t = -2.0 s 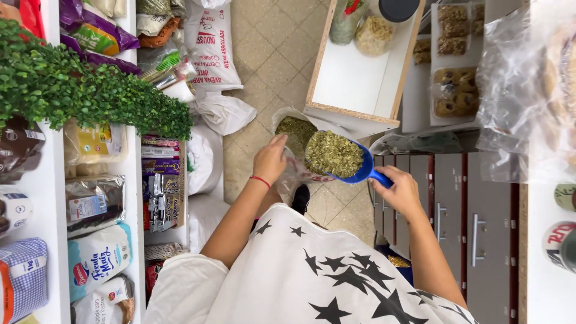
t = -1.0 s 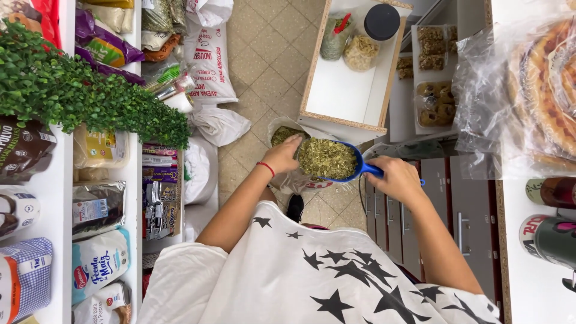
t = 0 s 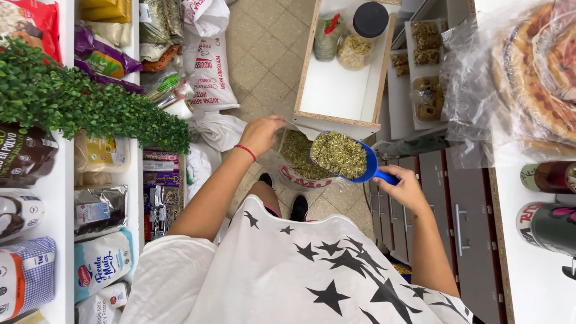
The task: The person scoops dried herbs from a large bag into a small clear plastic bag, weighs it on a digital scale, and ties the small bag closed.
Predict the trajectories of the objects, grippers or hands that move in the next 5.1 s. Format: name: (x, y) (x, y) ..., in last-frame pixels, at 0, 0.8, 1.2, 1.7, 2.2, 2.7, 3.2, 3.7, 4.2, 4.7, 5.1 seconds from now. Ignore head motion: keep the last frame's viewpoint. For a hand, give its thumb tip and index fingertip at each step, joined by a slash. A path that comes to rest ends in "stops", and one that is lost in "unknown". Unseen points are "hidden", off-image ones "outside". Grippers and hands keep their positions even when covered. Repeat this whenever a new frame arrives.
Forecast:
blue plastic scoop: (350, 159) (328, 164) (314, 147) (305, 149) (298, 141) (307, 150) (304, 158) (313, 166) (307, 165) (305, 162) (299, 151)
small clear plastic bag: (292, 151) (287, 178) (286, 182) (265, 175) (261, 166) (262, 162) (263, 161) (260, 159) (259, 154) stops
left hand: (272, 132)/(286, 129) (283, 161)/(289, 136) (281, 174)/(285, 145) (257, 182)/(253, 153) (253, 188)/(252, 157) (254, 187)/(255, 157) (253, 184)/(255, 155) (254, 183)/(255, 154) (250, 177)/(255, 152) stops
right hand: (372, 181)/(375, 171) (355, 177)/(357, 165) (299, 163)/(293, 153) (338, 150)/(333, 148) (315, 158)/(314, 152) (331, 165)/(328, 161) (322, 174)/(322, 168) (317, 173)/(320, 181) (309, 171)/(312, 172) (309, 165)/(312, 169) (308, 159)/(314, 165)

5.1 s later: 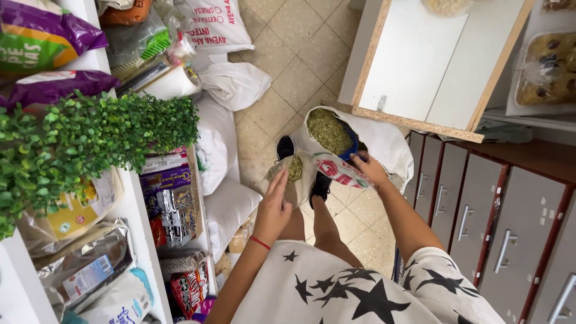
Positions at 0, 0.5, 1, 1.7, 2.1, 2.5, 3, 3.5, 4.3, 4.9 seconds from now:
blue plastic scoop: (338, 140) (359, 153) (350, 147) (386, 184) (364, 234) (342, 171) (396, 224) (333, 135) (399, 162) (377, 170)
small clear plastic bag: (294, 172) (299, 178) (296, 191) (293, 195) (296, 202) (276, 217) (299, 218) (295, 202) (292, 189) (282, 185)
left hand: (284, 205)/(288, 170) (286, 211)/(287, 173) (286, 219)/(284, 182) (285, 221)/(282, 183) (293, 225)/(289, 185) (306, 224)/(294, 186) (295, 237)/(284, 199) (287, 229)/(278, 192) (283, 220)/(275, 182) (273, 216)/(263, 178)
right hand: (351, 155)/(356, 156) (377, 168)/(379, 179) (366, 158)/(368, 166) (417, 190)/(426, 203) (404, 223)/(420, 236) (310, 174)/(316, 168) (433, 225)/(437, 225) (355, 144)/(354, 139) (405, 185)/(404, 189) (384, 173)/(386, 175)

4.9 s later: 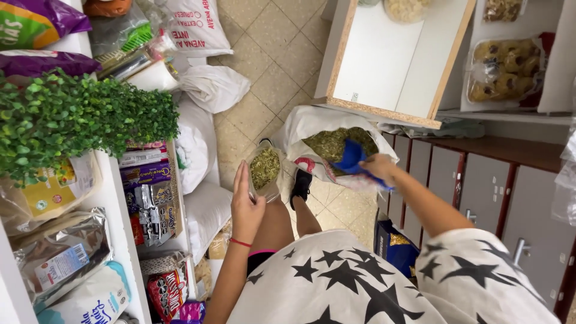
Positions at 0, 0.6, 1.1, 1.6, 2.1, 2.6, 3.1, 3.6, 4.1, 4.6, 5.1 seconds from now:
blue plastic scoop: (354, 159) (348, 163) (348, 163) (331, 151) (325, 142) (315, 134) (327, 141) (355, 159) (365, 177) (314, 187) (311, 206)
small clear plastic bag: (265, 169) (259, 170) (263, 174) (269, 173) (266, 169) (264, 165) (267, 167) (275, 174) (277, 180) (286, 196) (289, 195)
left hand: (257, 200)/(246, 162) (253, 200)/(242, 162) (256, 205)/(245, 166) (261, 202)/(252, 164) (260, 203)/(251, 164) (257, 197)/(250, 158) (260, 197)/(251, 158) (266, 201)/(258, 161) (270, 204)/(261, 163) (287, 210)/(272, 171) (281, 212)/(266, 174)
right hand: (360, 163)/(362, 166) (298, 163)/(310, 156) (299, 139)/(302, 141) (343, 163)/(348, 160) (341, 160)/(345, 155) (329, 150)/(332, 142) (350, 158)/(352, 148) (381, 173)/(383, 161) (398, 187)/(402, 169) (352, 174)/(350, 162) (348, 192)/(349, 191)

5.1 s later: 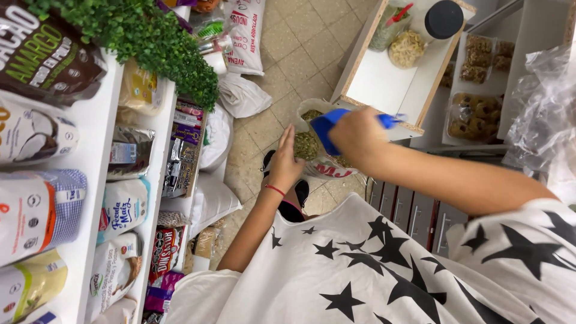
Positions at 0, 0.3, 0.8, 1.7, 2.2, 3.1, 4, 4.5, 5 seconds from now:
blue plastic scoop: (330, 129) (366, 137) (327, 113) (349, 141) (335, 150) (333, 145) (325, 142) (322, 143) (326, 139)
small clear plastic bag: (306, 147) (295, 139) (289, 139) (293, 134) (294, 132) (292, 126) stops
left hand: (297, 161)/(292, 127) (287, 160)/(283, 124) (278, 162)/(275, 127) (281, 158)/(281, 124) (282, 156)/(281, 122) (278, 150)/(278, 117) stops
right hand: (354, 141)/(354, 142) (396, 149)/(392, 147) (341, 134)/(341, 126) (365, 166)/(364, 164) (337, 158)/(338, 164) (338, 152)/(338, 162) (329, 152)/(333, 160) (324, 151)/(327, 157) (330, 152)/(332, 156)

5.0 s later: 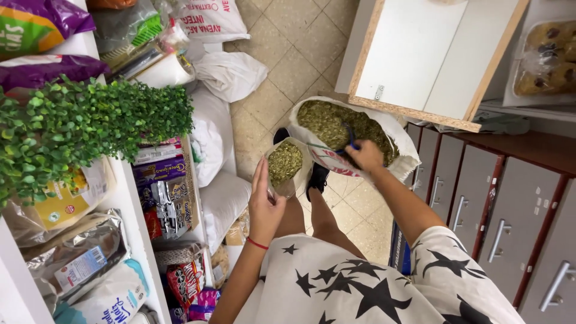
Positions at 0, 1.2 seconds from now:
blue plastic scoop: (337, 139) (372, 147)
small clear plastic bag: (286, 165) (293, 185)
left hand: (276, 199)/(265, 160) (283, 214)/(275, 176)
right hand: (344, 152)/(348, 152) (401, 161)/(406, 167)

